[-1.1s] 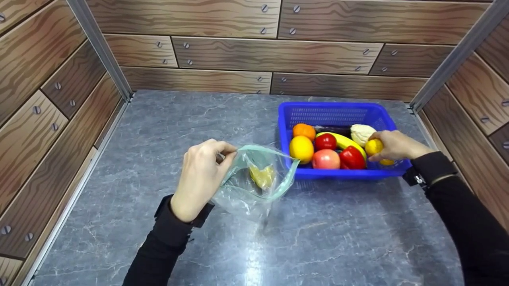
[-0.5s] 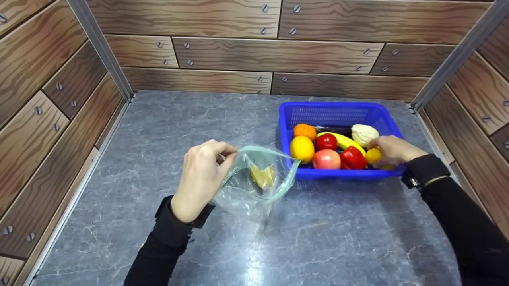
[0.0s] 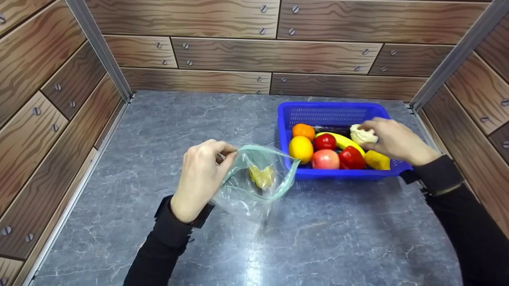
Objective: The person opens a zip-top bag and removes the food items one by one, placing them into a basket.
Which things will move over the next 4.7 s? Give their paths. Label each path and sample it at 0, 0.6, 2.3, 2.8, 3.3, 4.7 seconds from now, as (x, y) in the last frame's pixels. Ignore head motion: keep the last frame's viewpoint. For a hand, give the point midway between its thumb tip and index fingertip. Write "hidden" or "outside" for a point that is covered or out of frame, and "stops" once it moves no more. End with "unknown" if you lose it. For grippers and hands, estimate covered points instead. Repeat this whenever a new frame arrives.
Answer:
clear zip-top bag with green print: (251, 184) (248, 186) (253, 169) (251, 168) (249, 151) (249, 139)
yellow starfruit: (262, 176) (262, 176) hidden hidden (242, 166) (329, 121)
left hand: (245, 157) (248, 158) (251, 165) (253, 167) (250, 172) (235, 172)
right hand: (362, 144) (274, 182) (264, 173) (262, 166) (243, 172) (330, 127)

